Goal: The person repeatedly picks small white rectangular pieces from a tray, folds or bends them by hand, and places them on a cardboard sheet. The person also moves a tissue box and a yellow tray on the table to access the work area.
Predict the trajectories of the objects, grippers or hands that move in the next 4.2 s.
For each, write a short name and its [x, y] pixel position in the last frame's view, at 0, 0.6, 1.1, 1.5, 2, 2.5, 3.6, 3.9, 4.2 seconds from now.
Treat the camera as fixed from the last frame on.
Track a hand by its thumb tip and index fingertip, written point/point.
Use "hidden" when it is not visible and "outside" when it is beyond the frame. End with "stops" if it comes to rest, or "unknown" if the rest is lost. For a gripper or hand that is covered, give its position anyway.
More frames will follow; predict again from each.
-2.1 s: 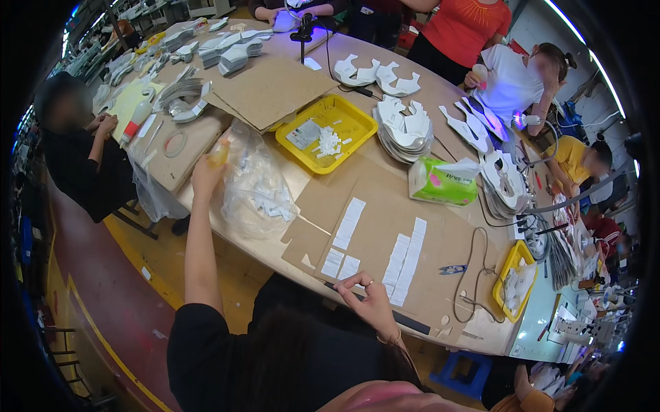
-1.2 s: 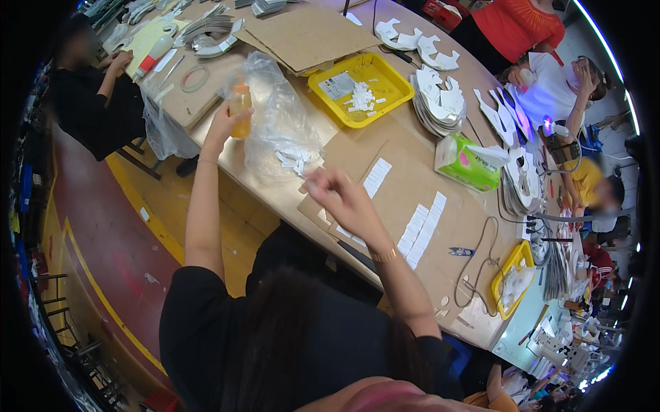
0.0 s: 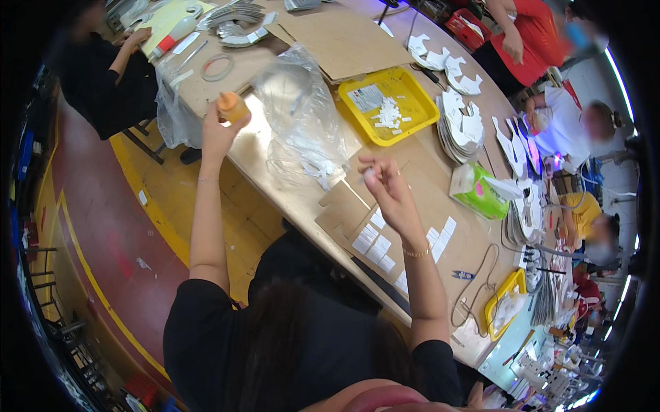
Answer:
small white rectangular label: [368, 173] [387, 255] [387, 269] [398, 262] [414, 260] [429, 274] [432, 308] stops
left hand: [248, 116]/[230, 101] [303, 171]/[296, 153] [381, 269]/[381, 265] [392, 253]/[390, 252] [410, 251]/[406, 247] [424, 268]/[427, 262] [420, 304]/[434, 300] stops
right hand: [366, 177]/[370, 175] [385, 260]/[388, 260] [385, 274]/[392, 268] [405, 272]/[413, 262] [424, 271]/[418, 264] [435, 278]/[427, 275] [420, 308]/[437, 305] stops

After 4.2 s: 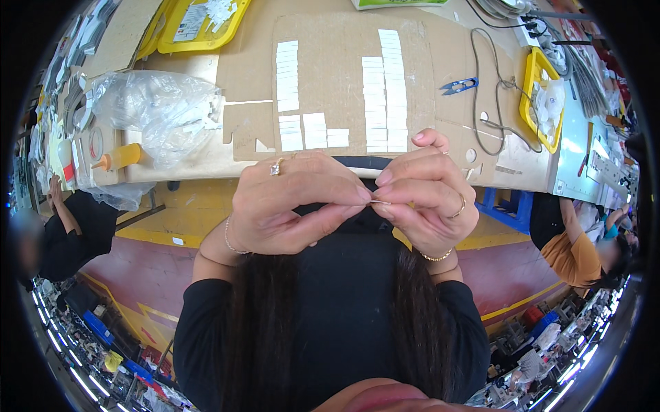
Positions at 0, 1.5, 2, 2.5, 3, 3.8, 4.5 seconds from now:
small white rectangular label: [338, 132] [338, 132] [338, 132] [338, 132] [338, 132] [348, 143] [354, 156]
left hand: [351, 205]/[359, 196] [219, 4]/outside [280, 90]/[278, 71] [326, 158]/[329, 111] [327, 157]/[331, 109] [350, 157]/[342, 143] [343, 157]/[338, 149]
right hand: [366, 204]/[382, 195] [371, 135]/[375, 114] [345, 142]/[346, 128] [344, 143]/[349, 129] [342, 134]/[350, 127] [351, 143]/[356, 137] [358, 162]/[357, 152]

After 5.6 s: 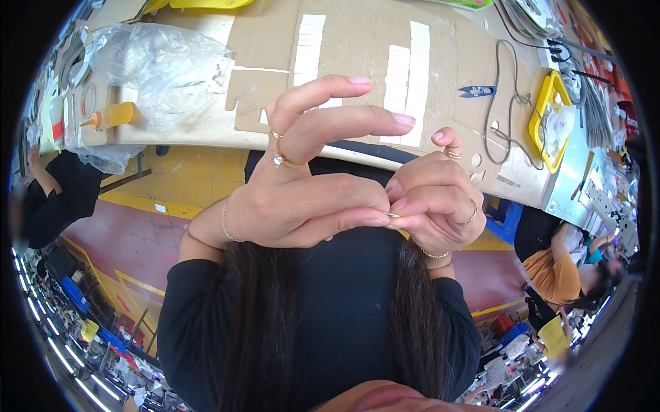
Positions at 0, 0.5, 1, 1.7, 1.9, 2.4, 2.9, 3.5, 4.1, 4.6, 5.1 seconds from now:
small white rectangular label: [393, 214] [390, 209] [381, 164] [291, 15] outside hidden hidden hidden hidden hidden hidden
left hand: [378, 231]/[368, 203] [375, 222]/[363, 195] [363, 160]/[357, 158] [276, 21]/[272, 22] outside outside [326, 143]/[344, 86] [326, 136]/[348, 91] [326, 138]/[346, 94] [333, 122]/[353, 95] [358, 135]/[357, 119]
right hand: [368, 222]/[395, 205] [371, 221]/[396, 204] [383, 177]/[385, 168] [383, 132]/[387, 121] [378, 141]/[383, 129] [353, 135]/[360, 119] [349, 138]/[355, 119] [350, 136]/[359, 121] [354, 130]/[357, 121] [374, 126]/[378, 119] [373, 128]/[373, 120]

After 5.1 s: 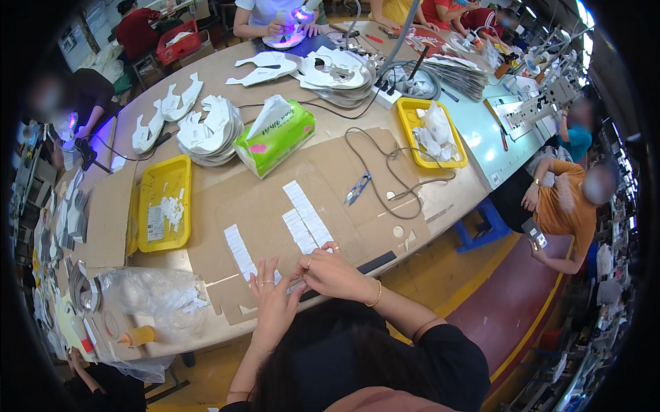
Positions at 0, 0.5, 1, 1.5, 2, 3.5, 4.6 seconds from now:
small white rectangular label: [294, 278] [291, 277] [288, 279] [281, 264] [285, 265] [305, 303] [303, 298]
left hand: [303, 287]/[296, 277] [283, 279]/[279, 278] [282, 280]/[285, 280] [275, 269]/[275, 267] [276, 269]/[276, 262] [296, 312]/[294, 302] [291, 305]/[287, 295]
right hand: [307, 277]/[303, 272] [308, 230]/[299, 191] [291, 141]/[305, 100] [296, 256]/[290, 243] [296, 260]/[289, 260] [301, 311]/[305, 300] [303, 313]/[302, 295]

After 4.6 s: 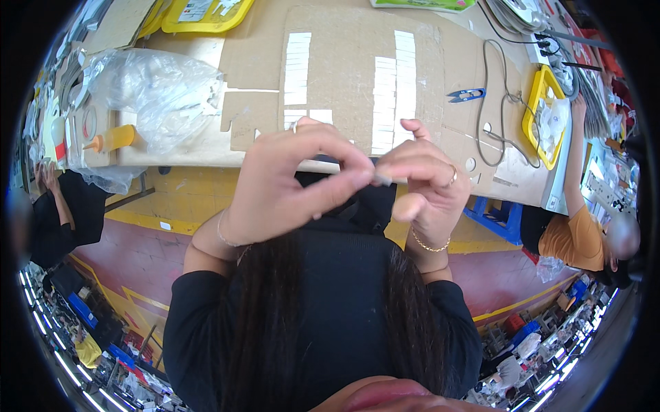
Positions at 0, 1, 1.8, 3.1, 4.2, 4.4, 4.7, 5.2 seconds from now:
small white rectangular label: [344, 144] [344, 144] [337, 147] [361, 156] [376, 229] [378, 227] [376, 219] [342, 153]
left hand: [358, 179]/[360, 162] [268, 31]/[257, 13] [328, 154]/[340, 118] [352, 161]/[347, 151] [353, 228]/[358, 221] [354, 227]/[362, 221] [355, 221]/[356, 211] [342, 156]/[338, 150]
right hand: [368, 201]/[384, 176] [355, 151]/[357, 138] [351, 150]/[357, 144] [373, 170]/[371, 158] [364, 237]/[383, 224] [366, 238]/[385, 224] [364, 235]/[384, 210] [383, 181]/[385, 161]

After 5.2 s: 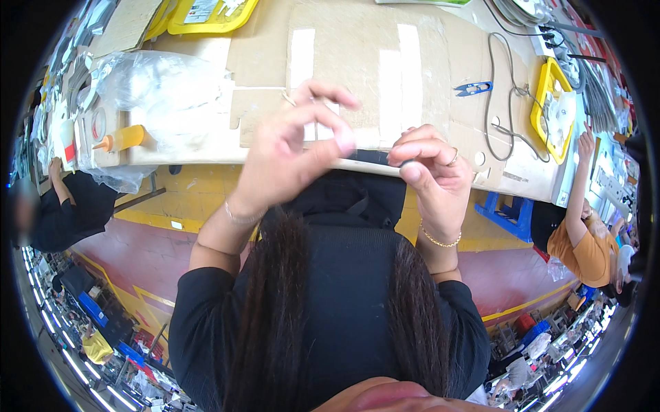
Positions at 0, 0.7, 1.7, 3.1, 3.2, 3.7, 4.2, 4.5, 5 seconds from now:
small white rectangular label: [329, 108] [329, 108] [325, 111] [375, 132] [377, 139] [385, 170] [392, 209] [390, 209] [377, 185]
left hand: [348, 148]/[344, 143] [283, 43]/[271, 14] [311, 103]/[295, 71] [356, 135]/[358, 120] [356, 140]/[361, 127] [360, 166]/[377, 159] [349, 200]/[379, 203] [348, 200]/[381, 204] [359, 184]/[367, 168]
right hand: [390, 172]/[392, 153] [332, 116]/[336, 104] [333, 112]/[341, 105] [386, 131]/[378, 127] [383, 139]/[377, 131] [373, 169]/[383, 155] [371, 206]/[391, 201] [370, 207]/[390, 203] [379, 201]/[396, 176]

